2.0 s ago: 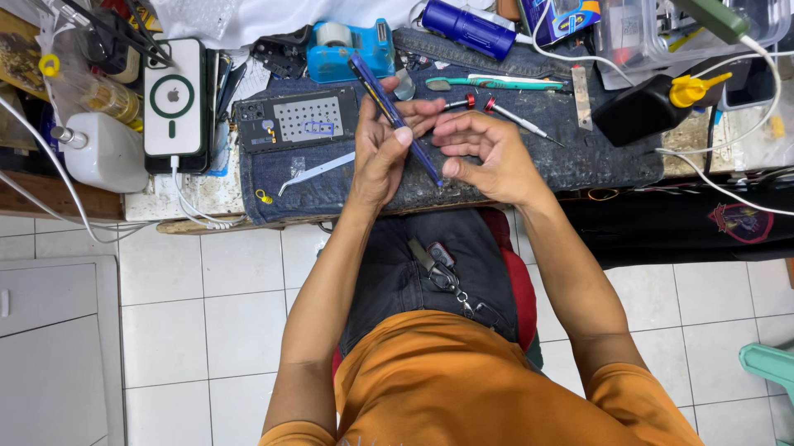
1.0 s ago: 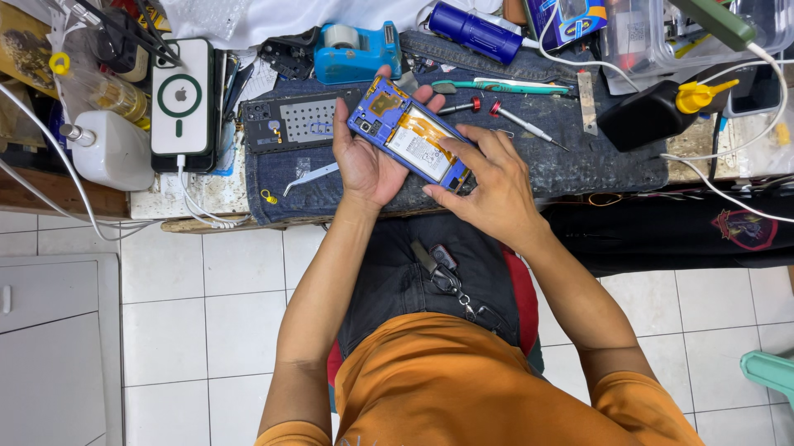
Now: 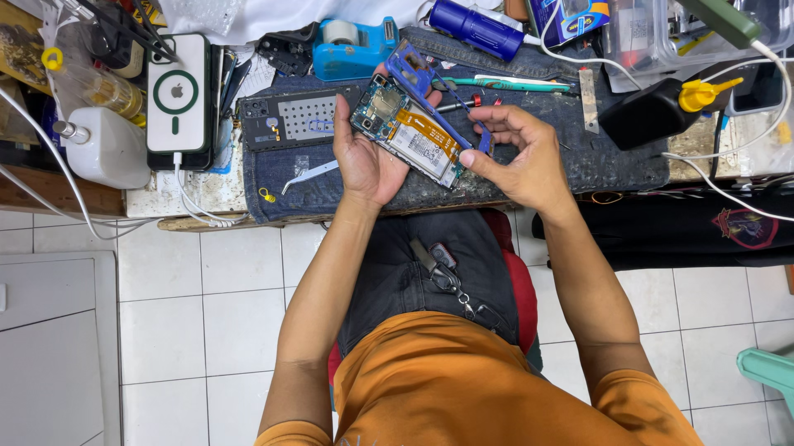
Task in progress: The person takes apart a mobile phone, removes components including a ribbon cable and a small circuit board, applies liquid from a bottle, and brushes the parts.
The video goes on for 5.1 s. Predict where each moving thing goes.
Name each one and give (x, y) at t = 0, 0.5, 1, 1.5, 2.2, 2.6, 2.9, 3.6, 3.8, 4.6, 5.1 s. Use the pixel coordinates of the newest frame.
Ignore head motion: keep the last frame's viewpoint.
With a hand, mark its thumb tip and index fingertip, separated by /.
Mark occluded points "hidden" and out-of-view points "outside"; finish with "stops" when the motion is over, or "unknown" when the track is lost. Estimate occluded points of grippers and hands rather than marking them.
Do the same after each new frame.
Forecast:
opened phone body with battery: (411, 133) (412, 132) (416, 135) (430, 151) (416, 127) (429, 121) (438, 114) (471, 102) (475, 99) (445, 130) (444, 131)
blue phone midframe: (438, 99) (455, 79) (427, 87) (280, 107) (288, 115) stops
small phone circuit board: (380, 109) (380, 107) (381, 110) (386, 110) (394, 110) (398, 94) (410, 87) (448, 68) (453, 64) (408, 110) (406, 112)
left hand: (334, 98)/(389, 64) (333, 99)/(387, 65) (340, 100)/(406, 75) (357, 97)/(405, 79) (356, 97)/(406, 79) (345, 95)/(417, 76) (401, 108)/(414, 85) (325, 91)/(295, 19) (312, 94)/(293, 9) (437, 152)/(393, 82) (433, 151)/(393, 87)
right hand: (462, 157)/(473, 115) (508, 97)/(480, 101) (467, 125)/(467, 82) (314, 128)/(292, 73) (412, 154)/(406, 72) (444, 172)/(454, 95) (451, 163)/(470, 89) (464, 154)/(504, 90) (466, 153)/(507, 90) (468, 173)/(460, 114) (467, 173)/(459, 114)

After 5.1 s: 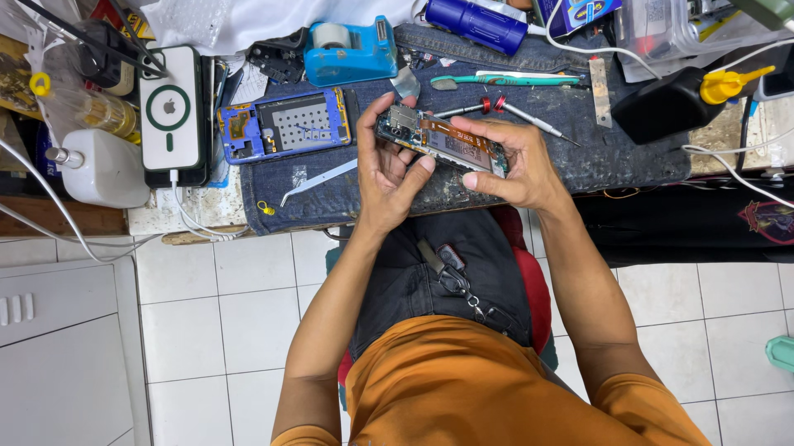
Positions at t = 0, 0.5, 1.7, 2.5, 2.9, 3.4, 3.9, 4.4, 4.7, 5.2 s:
opened phone body with battery: (442, 140) (439, 141) (433, 159) (438, 172) (440, 174) (439, 177) (431, 173) (436, 205) (426, 214) (426, 216)
small phone circuit board: (402, 123) (400, 122) (436, 116) (440, 132) (443, 132) (442, 135) (431, 129) (437, 160) (423, 171) (425, 176)
left hand: (431, 161)/(387, 97) (428, 159)/(386, 96) (449, 177)/(451, 161) (440, 159)/(462, 145) (410, 163)/(442, 123) (412, 157)/(442, 129) (395, 149)/(452, 143) (405, 174)/(458, 170) (393, 189)/(446, 181) (392, 193)/(445, 188)
right hand: (468, 183)/(458, 121) (463, 185)/(458, 121) (453, 145)/(449, 115) (481, 154)/(483, 132) (481, 153)/(480, 132) (479, 153)/(480, 136) (532, 117)/(532, 102) (500, 167)/(462, 130) (500, 186)/(466, 157) (472, 210)/(440, 174)

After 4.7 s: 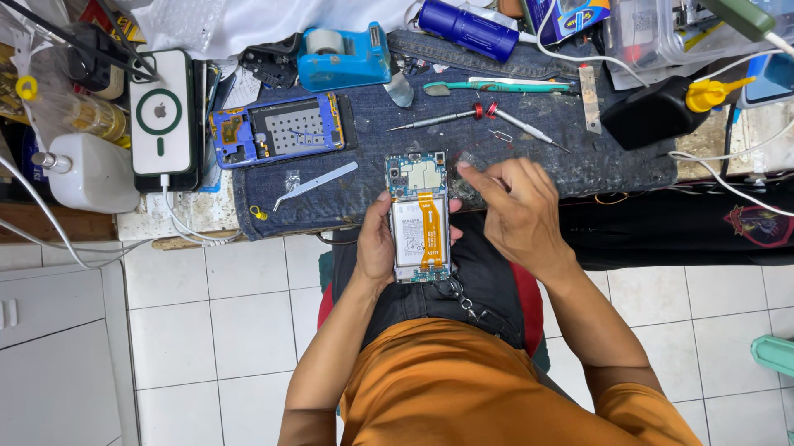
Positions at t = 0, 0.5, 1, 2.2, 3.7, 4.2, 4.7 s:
light blue tweezers: (316, 182) (316, 182) (316, 182) (294, 184) (488, 163) stops
white cloth: (279, 19) (279, 19) (279, 19) (279, 19) (279, 19) (279, 19) (469, 39)
small phone circuit board: (417, 175) (418, 179) (419, 176) (431, 164) (412, 179) (412, 170) (416, 181)
left hand: (386, 192)/(439, 184) (386, 196)/(438, 191) (388, 194)/(440, 188) (383, 200)/(412, 188) (384, 198)/(435, 183) stops
right hand: (493, 190)/(460, 161) (466, 213)/(434, 177) (493, 172)/(473, 146) (322, 175)/(315, 163) unknown

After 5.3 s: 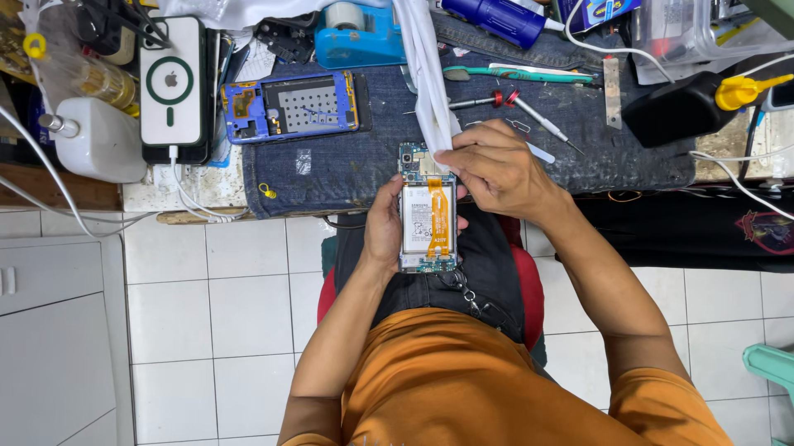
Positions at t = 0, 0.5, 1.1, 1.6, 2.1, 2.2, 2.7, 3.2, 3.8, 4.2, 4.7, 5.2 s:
silver screwdriver with red cap: (542, 120) (542, 120) (542, 120) (542, 120) (542, 120) (542, 120) (542, 120) (542, 120) (545, 115) (486, 129) (447, 152) (448, 158)
white cloth: (419, 62) (421, 63) (434, 61) (423, 30) stops
left hand: (396, 175)/(448, 173) (397, 177)/(448, 175) (398, 180)/(447, 174) (396, 183)/(430, 179) (397, 184)/(433, 181) (401, 187)/(439, 185) (431, 198)/(434, 182) (436, 201)/(439, 177) (434, 207)/(441, 175) (434, 207)/(441, 174) (434, 206)/(436, 178) (433, 206)/(434, 181)
right hand: (459, 167)/(440, 154) (463, 172)/(436, 160) (493, 143)/(475, 123) (458, 185)/(440, 150) (457, 185)/(428, 140) (461, 186)/(430, 150) (430, 266)/(432, 220) (479, 214)/(480, 193) (537, 113)/(544, 104) (479, 138)/(517, 80) (434, 163)/(445, 126) (433, 167)/(439, 134)

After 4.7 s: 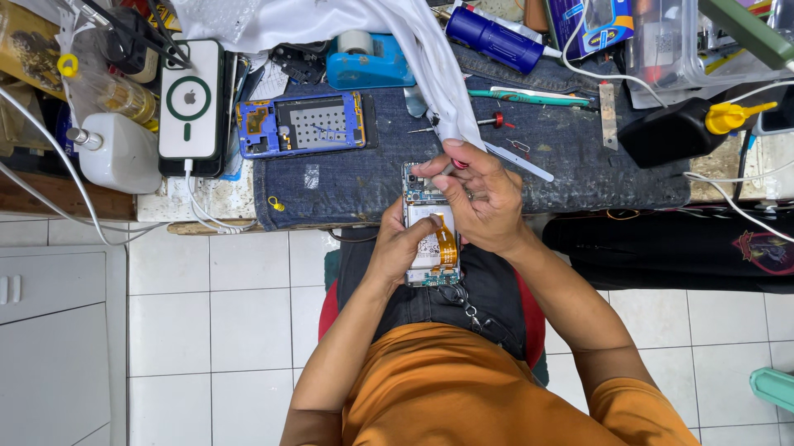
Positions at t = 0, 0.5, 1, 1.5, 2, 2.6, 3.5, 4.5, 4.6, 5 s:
silver screwdriver with red cap: (449, 170) (448, 175) (425, 174) (431, 163) (434, 170) (459, 122) (483, 48) (541, 116) (543, 113) (551, 116)
white cloth: (424, 55) (424, 55) (424, 55) (424, 55) (424, 55) (424, 55) (412, 34) (422, 37) stops
right hand: (438, 180)/(448, 145) (436, 184)/(442, 153) (421, 186)/(423, 161) (422, 184)/(427, 143) (428, 180)/(436, 141) (440, 138)/(450, 107) (471, 53)/(476, 47) (516, 124)/(532, 106) (528, 116)/(541, 103) (469, 179)/(469, 165)

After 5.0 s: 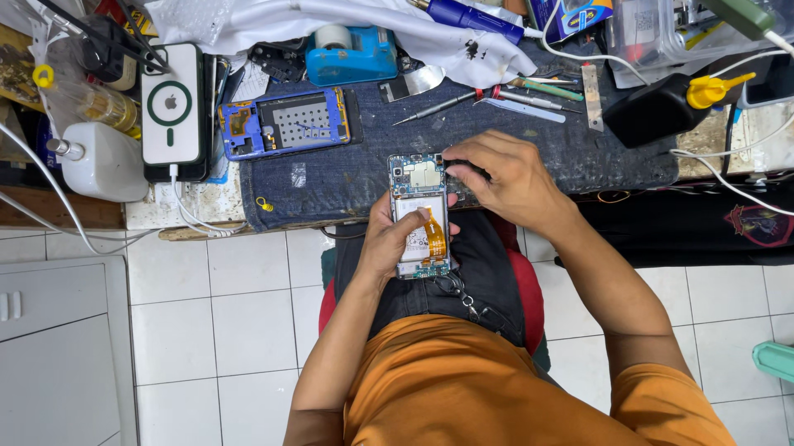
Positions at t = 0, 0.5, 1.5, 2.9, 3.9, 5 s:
opened phone body with battery: (419, 217) (421, 218) (421, 214) (428, 223) (429, 223) (427, 233)
small phone circuit board: (417, 173) (419, 176) (418, 172) (427, 185) (426, 185) (477, 142)
left hand: (426, 212)/(433, 181) (428, 213)/(432, 182) (428, 210)/(433, 182) (440, 223)/(441, 193) (441, 218)/(442, 195) (437, 234)/(441, 196)
right hand: (455, 168)/(454, 154) (459, 184)/(456, 168) (456, 180)/(452, 162) (475, 187)/(472, 173) (458, 182)/(454, 173) (496, 152)/(507, 133)

